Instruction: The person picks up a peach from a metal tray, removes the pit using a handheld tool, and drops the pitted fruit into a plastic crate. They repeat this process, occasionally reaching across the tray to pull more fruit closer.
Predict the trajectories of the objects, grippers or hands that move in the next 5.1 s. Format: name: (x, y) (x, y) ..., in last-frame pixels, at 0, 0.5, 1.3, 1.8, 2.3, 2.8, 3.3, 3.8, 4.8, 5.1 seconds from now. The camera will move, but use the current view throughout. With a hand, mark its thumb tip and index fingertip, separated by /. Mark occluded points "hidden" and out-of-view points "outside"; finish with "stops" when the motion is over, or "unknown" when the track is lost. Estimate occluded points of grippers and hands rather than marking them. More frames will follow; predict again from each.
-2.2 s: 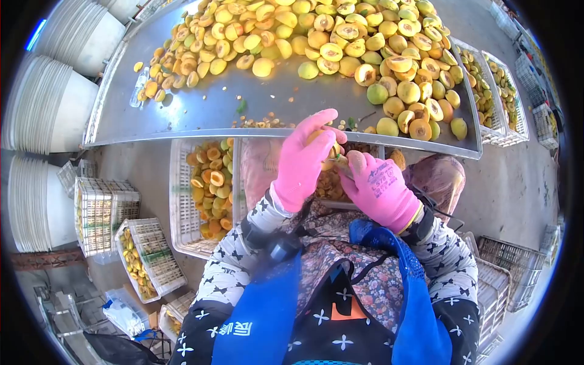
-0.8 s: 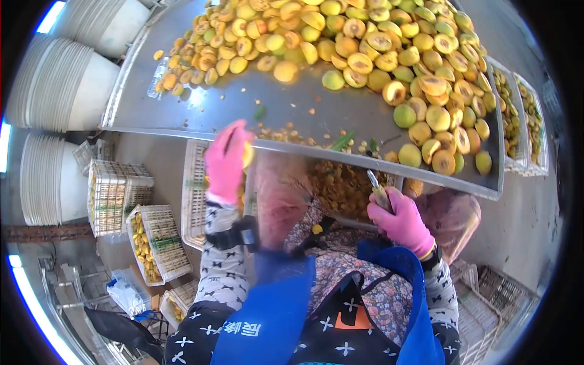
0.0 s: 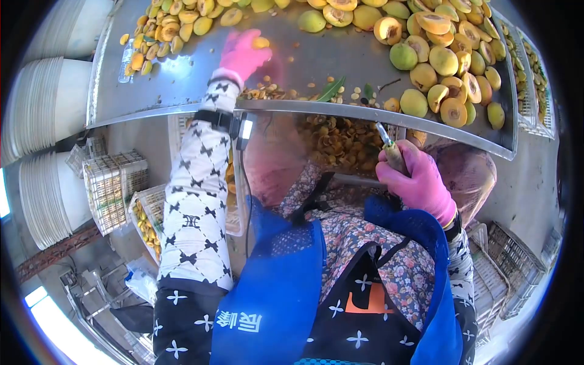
metal pitting tool: (391, 151) (351, 137) (358, 153) (343, 170) (363, 178) (369, 180) (385, 152) (405, 133) (450, 85) (437, 83)
yellow peach half: (259, 45) (314, 115) (336, 127) (336, 134) (357, 140) (311, 129) hidden hidden hidden hidden
white plastic crate of peach pits: (341, 148) (341, 148) (341, 148) (341, 148) (341, 148) (341, 148) (356, 143) (343, 142) (346, 150) (348, 152)
bunch of peach halves: hidden hidden hidden hidden hidden hidden hidden (231, 1) (214, 19) (256, 20)
left hand: (270, 49)/(259, 33) (288, 104)/(328, 84) (341, 122)/(354, 112) (315, 93)/(344, 109) (366, 101)/(375, 125) (294, 88)/(325, 110) (356, 173)/(350, 160) (350, 195)/(338, 179) (184, 13)/(181, 3) outside
right hand: (382, 170)/(387, 163) (351, 157)/(359, 126) (353, 171)/(364, 159) (334, 185)/(348, 171) (353, 209)/(351, 202) (361, 207)/(360, 201) (382, 163)/(386, 150) (381, 199)/(384, 190) (433, 96)/(431, 85) (423, 102)/(417, 87)

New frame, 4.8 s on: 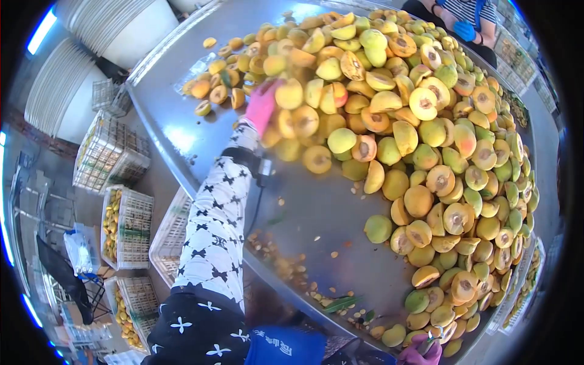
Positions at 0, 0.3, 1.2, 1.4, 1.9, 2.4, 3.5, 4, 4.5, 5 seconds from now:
metal pitting tool: (426, 345) (415, 350) (415, 357) (419, 356) (416, 357) outside outside (324, 362) (319, 364) outside
bunch of peach halves: (297, 123) (334, 173) (356, 223) (356, 223) (367, 246) (370, 269) stops
left hand: (276, 97)/(282, 81) (341, 136)/(340, 125) (251, 132)/(231, 121) (284, 117)/(272, 103) (360, 185)/(352, 156) (359, 218)/(364, 194) outside outside/(342, 363) outside/(343, 355) outside
right hand: (408, 347)/(415, 335) (395, 357)/(402, 342) (395, 362)/(405, 346) (401, 361)/(411, 345) (399, 361)/(409, 346) outside/(400, 363) outside outside/(328, 363) outside/(321, 364) outside

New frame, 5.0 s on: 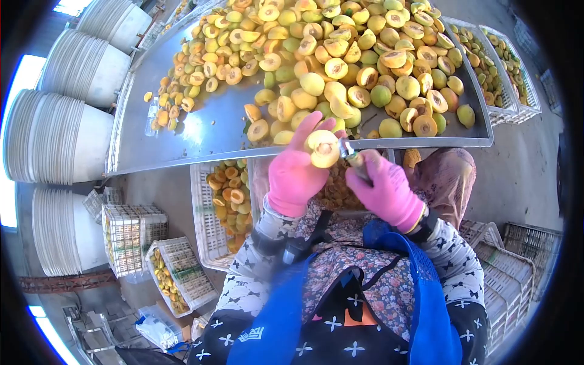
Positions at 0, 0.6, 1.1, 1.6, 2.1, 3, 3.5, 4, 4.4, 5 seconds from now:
metal pitting tool: (354, 160) (345, 172) (336, 180) (339, 190) (361, 198) (338, 167) (338, 170) (333, 185) (334, 192) (359, 200)
yellow peach half: (323, 149) (328, 167) (326, 156) (335, 163) (247, 191) hidden hidden hidden hidden hidden
yellow peach half: (285, 138) (285, 138) (285, 138) (285, 138) (285, 138) (326, 154) (327, 159) (324, 160) (329, 167) (252, 188)
left hand: (305, 142)/(319, 113) (326, 145)/(326, 140) (304, 129)/(331, 138) (319, 130)/(344, 148) (264, 172)/(260, 165) (326, 156)/(325, 137) (328, 167)/(319, 144) (296, 142)/(316, 137) (308, 142)/(334, 150) (252, 168)/(246, 159)
right hand: (353, 174)/(360, 163) (349, 185)/(354, 171) (332, 199)/(340, 185) (333, 212)/(330, 209) (363, 213)/(370, 202) (337, 184)/(342, 162) (340, 186)/(343, 170) (329, 206)/(336, 192) (330, 218)/(333, 217) (362, 213)/(369, 202)

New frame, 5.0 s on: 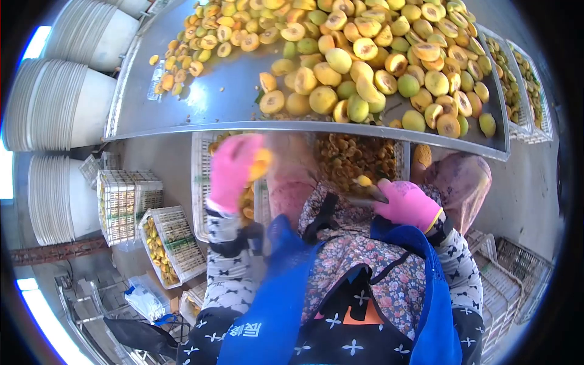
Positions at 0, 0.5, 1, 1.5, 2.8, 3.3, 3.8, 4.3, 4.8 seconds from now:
metal pitting tool: (374, 191) (401, 169) (354, 153) (353, 176) (372, 176) (366, 160) (359, 152) (351, 161) (352, 157)
orange-yellow peach half: (272, 101) (276, 102) (334, 138) (349, 150) hidden hidden hidden hidden hidden
yellow peach half: (323, 99) (323, 99) (323, 99) (323, 99) (323, 99) (292, 112) (335, 145) (338, 144) (336, 151)
left hand: (266, 143)/(259, 132) (288, 107)/(272, 95) (322, 119)/(335, 106) (343, 128)/(348, 122) (302, 112)/(286, 96) (273, 110)/(297, 97) (316, 116)/(351, 126) (321, 120)/(345, 125) (342, 150)/(349, 125)
right hand: (376, 205)/(384, 194) (400, 184)/(407, 171) (352, 169)/(360, 143) (345, 195)/(354, 176) (370, 193)/(377, 183) (362, 180)/(368, 155) (363, 168)/(369, 145) (351, 179)/(358, 167) (362, 169)/(365, 153)

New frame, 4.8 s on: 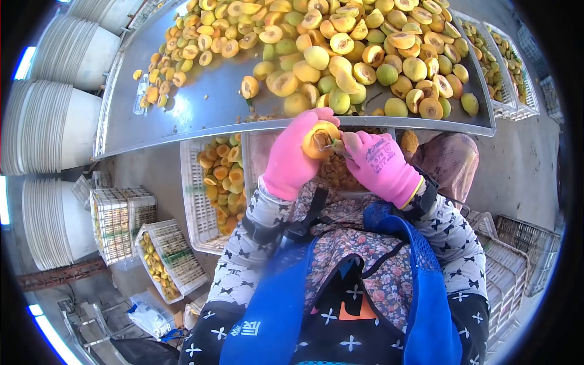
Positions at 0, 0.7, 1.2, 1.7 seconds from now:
metal pitting tool: (338, 147) (339, 149) (331, 157) (330, 165)
left hand: (326, 138)/(330, 114) (310, 123)/(317, 111) (307, 110)/(323, 106) (312, 117)/(325, 119)
right hand: (349, 158)/(350, 141) (348, 163)/(350, 147) (327, 176)/(335, 159) (330, 182)/(333, 168)

